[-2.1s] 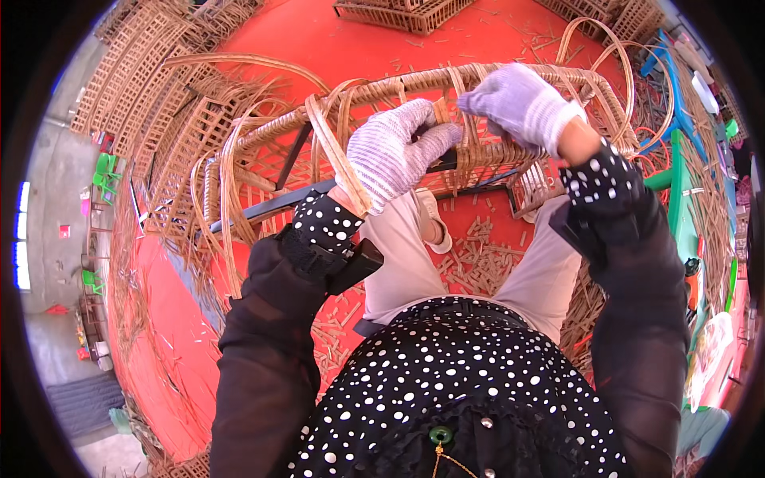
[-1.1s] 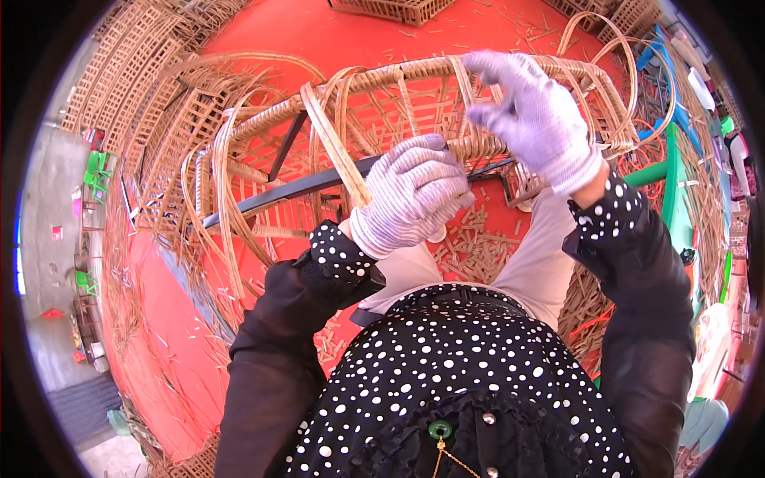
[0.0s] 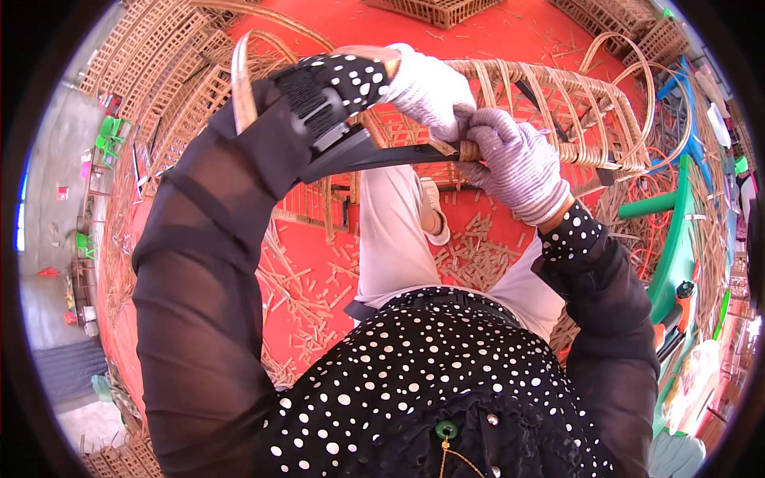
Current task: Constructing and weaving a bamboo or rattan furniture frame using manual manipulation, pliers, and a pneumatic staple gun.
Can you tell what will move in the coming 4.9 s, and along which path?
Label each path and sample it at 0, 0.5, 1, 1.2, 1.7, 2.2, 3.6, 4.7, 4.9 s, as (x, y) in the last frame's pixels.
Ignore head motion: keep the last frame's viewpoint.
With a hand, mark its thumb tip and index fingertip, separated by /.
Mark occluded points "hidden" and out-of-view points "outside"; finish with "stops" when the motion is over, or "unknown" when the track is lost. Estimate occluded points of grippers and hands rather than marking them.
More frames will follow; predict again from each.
woven rattan furniture frame with black metal bars: (424, 129) (421, 128) (433, 128) (426, 130) (487, 104) (434, 130) (483, 90) (524, 114) (518, 117)
orange pneumatic staple gun: (677, 317) (677, 317) (677, 317) (677, 317) (677, 317) (690, 335) (588, 146) (581, 163) (612, 204)
left hand: (450, 142)/(449, 136) (436, 140)/(447, 135) (418, 200)/(464, 139) (441, 180)/(453, 152) (422, 158)/(432, 137) (455, 181)/(460, 168) (424, 146)/(420, 137) (425, 141)/(424, 130) (431, 162)/(432, 152)
right hand: (465, 161)/(476, 140) (457, 162)/(469, 132) (458, 171)/(471, 140) (459, 175)/(465, 147) (668, 281)/(685, 283) (671, 327)/(684, 328) (574, 225)/(569, 189) (561, 255)/(566, 204) (573, 274)/(581, 230)

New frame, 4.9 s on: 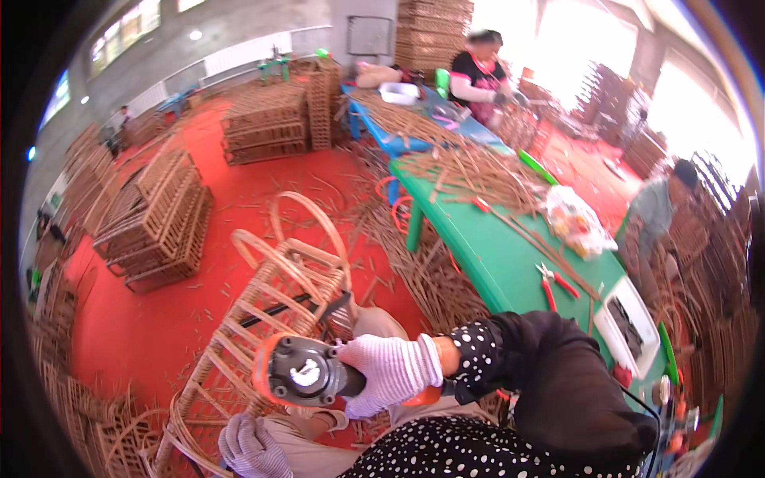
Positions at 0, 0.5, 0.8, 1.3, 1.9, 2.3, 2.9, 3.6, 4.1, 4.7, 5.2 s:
woven rattan furniture frame with black metal bars: (257, 347) (257, 388) (255, 396) (254, 398) (250, 402) (249, 401) (251, 394) (253, 392) (256, 362) (253, 360) (246, 354)
orange pneumatic staple gun: (311, 370) (253, 385) (242, 391) (237, 391) (235, 390) (239, 390) (233, 390) (226, 389) (320, 362) (507, 229) (496, 226)
flat tan rattan strip: hidden (227, 425) (227, 430) (223, 437) (219, 445) hidden hidden hidden hidden hidden hidden
left hand: (254, 424)/(247, 421) (263, 415)/(255, 409) (268, 420)/(259, 414) (272, 419)/(264, 414) (259, 414)/(224, 400) (262, 415)/(253, 406) (264, 410)/(255, 398) (268, 413)/(253, 399) (269, 403)/(246, 394) (259, 416)/(237, 399) (248, 419)/(236, 418)
right hand: (354, 410)/(333, 382) (328, 383)/(324, 365) (321, 392)/(315, 366) (310, 385)/(301, 357) (308, 381)/(294, 353) (304, 379)/(289, 352) (292, 376)/(279, 349) (265, 376)/(256, 350) (404, 359)/(382, 330) (512, 248)/(517, 233) (501, 227)/(492, 219)

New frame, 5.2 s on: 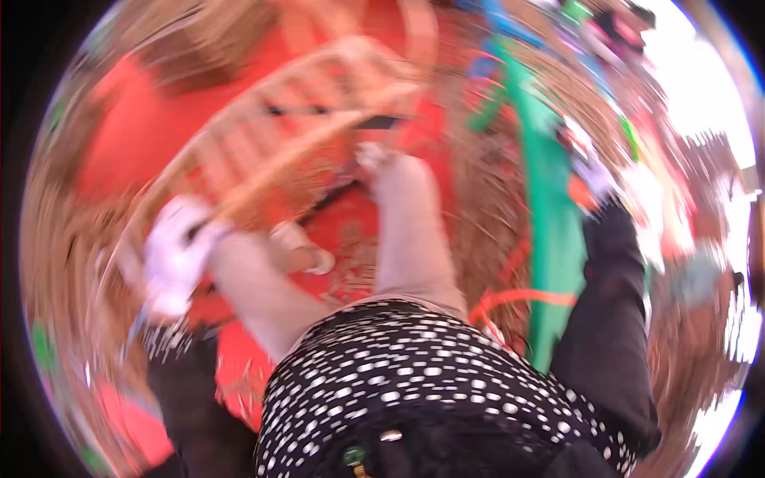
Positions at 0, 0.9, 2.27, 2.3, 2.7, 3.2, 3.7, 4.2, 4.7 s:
woven rattan furniture frame with black metal bars: (257, 161) (245, 186) (261, 171) (261, 171) (261, 171) (261, 171) (261, 171) (246, 183) (249, 182)
red-handled pliers: hidden hidden (633, 149) (635, 134) (559, 113) (271, 165) (250, 159) (238, 188) (245, 183)
left hand: (221, 227)/(208, 222) (248, 212)/(233, 212) unknown
right hand: (580, 170)/(576, 157) (322, 144)/(325, 125) (610, 151)/(633, 146) (616, 135)/(636, 134) (541, 109)/(560, 60) (308, 176)/(273, 115) (297, 170)/(258, 112) (289, 186)/(239, 134) (304, 177)/(246, 118)

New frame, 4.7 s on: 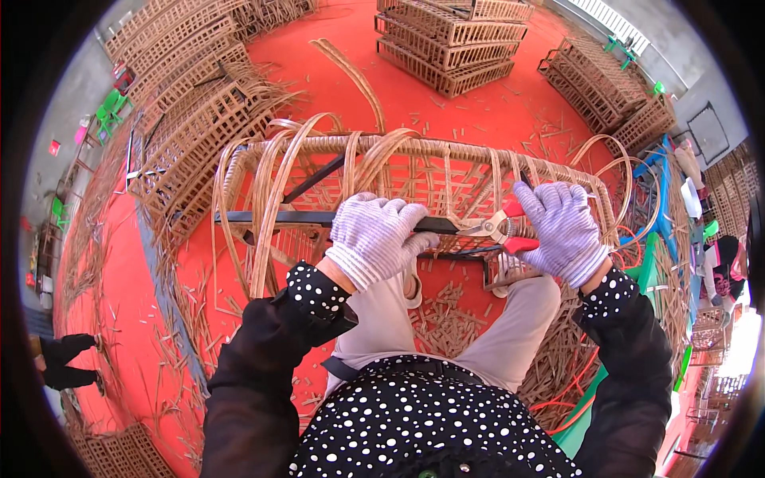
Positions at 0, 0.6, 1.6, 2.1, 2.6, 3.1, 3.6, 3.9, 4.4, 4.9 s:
woven rattan furniture frame with black metal bars: (418, 195) (418, 196) (413, 189) (427, 195) (429, 195) (438, 199) (460, 186) stops
red-handled pliers: (498, 227) (501, 226) (607, 387) (620, 418) stops
flat tan rattan strip: (380, 155) (380, 155) (383, 161) (478, 220) (469, 270) (479, 245) (430, 220) stops
left hand: (429, 240)/(416, 218) (430, 242)/(416, 219) (416, 141)/(390, 126) (493, 179)/(486, 186) (463, 154)/(467, 128) (469, 165)/(476, 157) (418, 167)/(425, 157) (412, 169)/(418, 159) stops
right hand: (518, 253)/(525, 182) (509, 257)/(529, 218) (641, 381)/(655, 381) (545, 297)/(526, 282) (471, 243)/(439, 269) (451, 299)/(433, 314) (406, 263)/(397, 280) (400, 264)/(391, 282) (396, 266)/(387, 284) (395, 271)/(387, 283)

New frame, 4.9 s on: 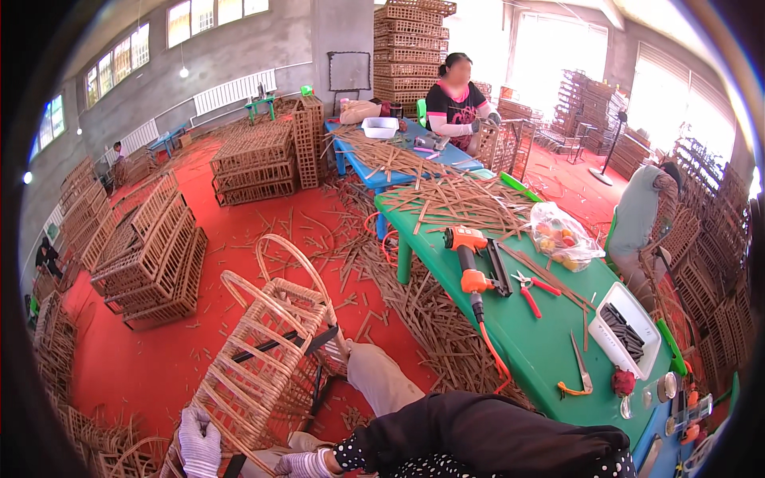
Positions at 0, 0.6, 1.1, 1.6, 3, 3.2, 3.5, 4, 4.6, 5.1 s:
woven rattan furniture frame with black metal bars: (257, 373) (255, 375) (255, 372) (253, 375) (250, 376) (259, 380) (251, 385) (230, 442) (270, 377) (271, 373)
flat tan rattan strip: (243, 447) (239, 450) (238, 450) (242, 451) (253, 457) (254, 455) (256, 449) (260, 440) hidden hidden
left hand: (208, 422)/(201, 418) (203, 424)/(200, 422) (218, 425)/(207, 421) (255, 456)/(228, 429) (252, 456)/(232, 437) (252, 456)/(232, 436) (258, 455)/(232, 431) (245, 452)/(203, 420) (226, 449)/(206, 426) (227, 446)/(220, 436)
right hand: outside outside (265, 473)/outside (261, 469)/(272, 472) (261, 462)/(257, 462) (254, 461)/(253, 463) (268, 473)/(262, 474) (270, 444)/(272, 451) (260, 444)/(247, 442) (259, 450)/(249, 447)

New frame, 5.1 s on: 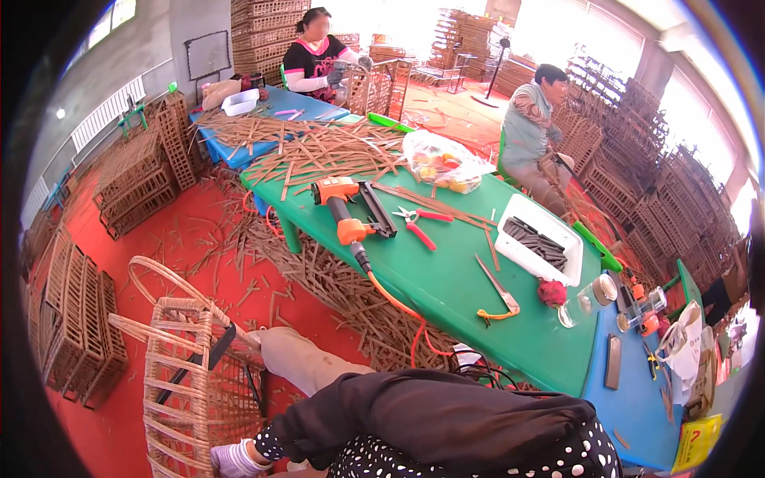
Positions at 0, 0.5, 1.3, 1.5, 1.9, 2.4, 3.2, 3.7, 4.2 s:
woven rattan furniture frame with black metal bars: (191, 400) (185, 431) outside (192, 461) (183, 412) (192, 403) (187, 428) (189, 438) (201, 409)
flat tan rattan strip: hidden hidden outside hidden hidden hidden outside (233, 476) (252, 433)
left hand: outside outside outside outside outside outside outside (193, 448)/(203, 470) (215, 388)/(223, 390)
right hand: outside outside outside outside outside outside (248, 476)/(241, 475) (216, 340)/(204, 337) (269, 316)/(266, 322)

